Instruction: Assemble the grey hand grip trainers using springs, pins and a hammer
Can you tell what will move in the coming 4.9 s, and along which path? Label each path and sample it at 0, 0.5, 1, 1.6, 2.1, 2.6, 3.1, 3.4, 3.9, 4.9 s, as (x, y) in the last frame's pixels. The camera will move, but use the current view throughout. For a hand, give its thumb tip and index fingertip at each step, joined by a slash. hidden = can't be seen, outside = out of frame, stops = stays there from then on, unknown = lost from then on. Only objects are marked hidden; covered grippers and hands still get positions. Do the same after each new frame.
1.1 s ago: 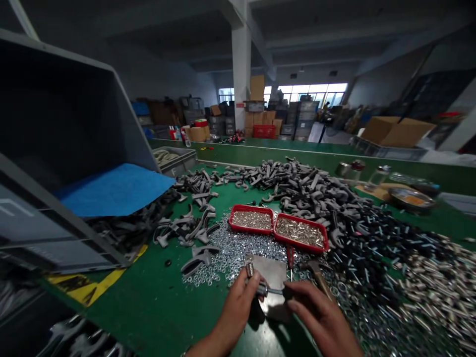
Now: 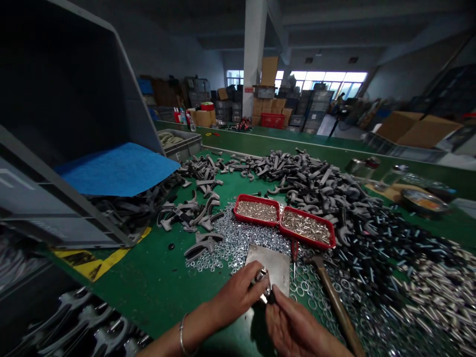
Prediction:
wooden-handled hammer: (333, 297) (333, 297) (333, 297) (333, 297) (333, 297) (333, 297) (333, 297) (333, 297) hidden (326, 285)
grey grip handle with spring: (262, 286) (258, 282) (260, 291) (266, 287) (266, 287) (271, 296) (274, 272) (268, 267) stops
black knob screw: (271, 297) (269, 292) (268, 302) (273, 296) (277, 292) (277, 305) (271, 287) (268, 279) stops
left hand: (267, 281)/(268, 285) (264, 277)/(262, 282) (267, 286)/(266, 290) (273, 283)/(276, 284) (266, 270)/(270, 273) (279, 287)/(281, 294) (281, 273)/(279, 273) (297, 234)/(296, 234) (298, 222)/(296, 223) (265, 257)/(270, 255)
right hand: (274, 285)/(267, 319) (268, 285)/(263, 316) (268, 293)/(258, 322) (274, 289)/(266, 317) (274, 295)/(276, 298) (284, 293)/(277, 314) (283, 303)/(278, 312) unknown

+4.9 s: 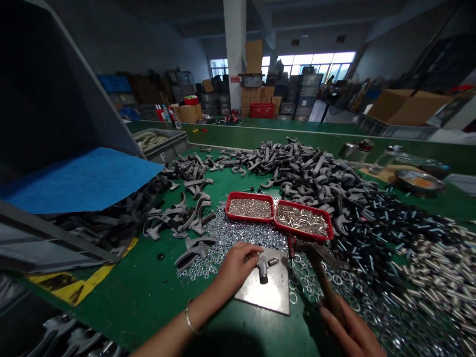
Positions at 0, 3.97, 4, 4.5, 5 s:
wooden-handled hammer: (325, 285) (311, 287) stops
grey grip handle with spring: (261, 265) (252, 299) (252, 299) (258, 313) (262, 292)
grey hooked grip handle: hidden (261, 324) (261, 324) (256, 291) (264, 256)
black knob screw: (263, 280) hidden hidden hidden (278, 295)
left hand: (259, 259)/(264, 256) (252, 279)/(255, 291) (252, 280)/(255, 292) (249, 298)/(255, 281) (268, 265)/(266, 264)
right hand: (324, 313)/(319, 299) (260, 293)/(258, 294) (259, 292)/(257, 295) (262, 303)/(257, 303) (282, 260)/(279, 251)

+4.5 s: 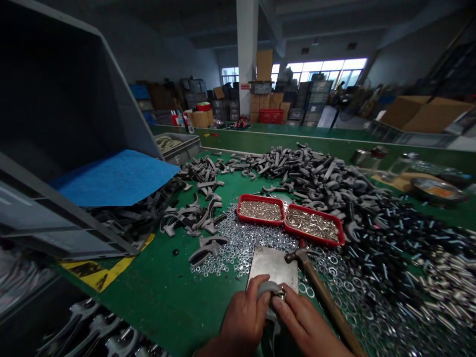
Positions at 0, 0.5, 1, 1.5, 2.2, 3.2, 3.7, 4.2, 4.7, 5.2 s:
wooden-handled hammer: (322, 291) (322, 291) (322, 291) (322, 291) hidden (309, 275) (339, 290) (349, 300) (359, 311) (359, 311)
red-handled screwdriver: (302, 244) (302, 244) (302, 244) (302, 244) (302, 244) (302, 244) (302, 244) (301, 245) (290, 252) (274, 247)
grey grip handle with spring: (269, 310) (272, 292) (272, 290) (272, 290) (272, 289) (277, 288) (271, 276) (265, 283) stops
grey hooked grip handle: (268, 290) (274, 257) (265, 271) (265, 271) (272, 267) (270, 270) (278, 264) (282, 286) (282, 289) (282, 294)
black knob screw: hidden (289, 295) (289, 297) (289, 297) (289, 297) (288, 299) (292, 271) hidden hidden hidden
left hand: (262, 293)/(267, 279) (279, 265)/(276, 264) (298, 219)/(298, 221) (295, 221)/(293, 219) (270, 264)/(268, 270) (275, 294)/(279, 270) (277, 277)/(274, 255) (266, 293)/(264, 266) stops
right hand: (275, 299)/(269, 300) (293, 260)/(290, 252) (307, 223)/(305, 223) (314, 222)/(312, 224) (292, 264)/(290, 269) (309, 280)/(302, 280) (336, 281)/(337, 297) (301, 247)/(306, 249) (285, 252)/(286, 255) (270, 251)/(273, 253)

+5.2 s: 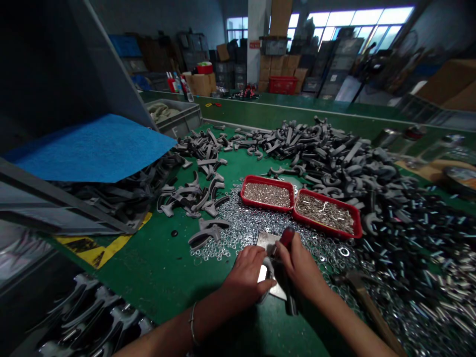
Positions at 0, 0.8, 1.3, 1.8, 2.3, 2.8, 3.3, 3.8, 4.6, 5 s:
red-handled screwdriver: (284, 241) (305, 254) (315, 238) (313, 257) stops
grey hooked grip handle: (288, 288) (287, 283) (288, 281) (287, 277) (287, 277) (287, 277) (287, 287) (285, 287) (286, 275) (283, 279)
left hand: (272, 282)/(271, 258) (272, 283)/(270, 258) (275, 285)/(271, 260) (258, 189)/(260, 192) (256, 189)/(258, 190) (244, 183)/(249, 191) (262, 259)/(266, 257) (275, 260)/(276, 263) (272, 277)/(282, 263) (270, 273)/(282, 261)
right hand: (280, 244)/(282, 245) (297, 256)/(299, 253) (314, 247)/(303, 247) (292, 203)/(290, 208) (280, 198)/(280, 200) (292, 251)/(293, 258) (286, 268)/(282, 271) (286, 266)/(284, 271) (297, 284)/(279, 265) (294, 277)/(276, 260)

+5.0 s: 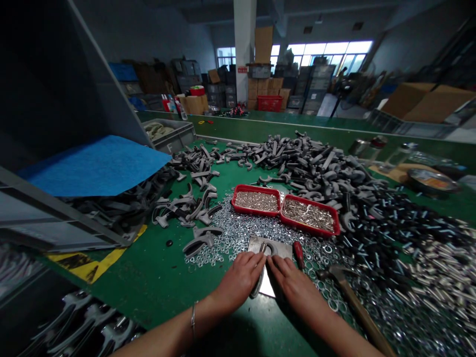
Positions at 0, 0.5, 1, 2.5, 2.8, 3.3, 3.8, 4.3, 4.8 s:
wooden-handled hammer: (353, 302) (353, 302) (353, 302) (356, 286) (316, 273) (295, 270) (314, 269) (317, 272) (317, 275)
grey grip handle with spring: (259, 279) (259, 274) (257, 273) (257, 269) (257, 269) (257, 269) (259, 269) (260, 270) (263, 277)
grey hooked grip handle: (272, 275) (276, 278) (273, 274) (274, 270) (274, 270) (274, 270) (275, 270) (276, 271) (281, 284)
left hand: (260, 271)/(270, 258) (260, 266)/(270, 259) (254, 259)/(266, 255) (250, 201)/(247, 196) (246, 195)/(246, 196) (249, 200)/(253, 201) (265, 236)/(267, 239) (267, 247)/(266, 245) (272, 249)/(275, 250)
right hand: (282, 273)/(265, 258) (269, 258)/(267, 262) (271, 258)/(268, 261) (354, 302)/(359, 300) (309, 284)/(303, 279) (294, 276)/(291, 282) (306, 270)/(304, 271) (312, 273)/(310, 282) (312, 271)/(311, 282)

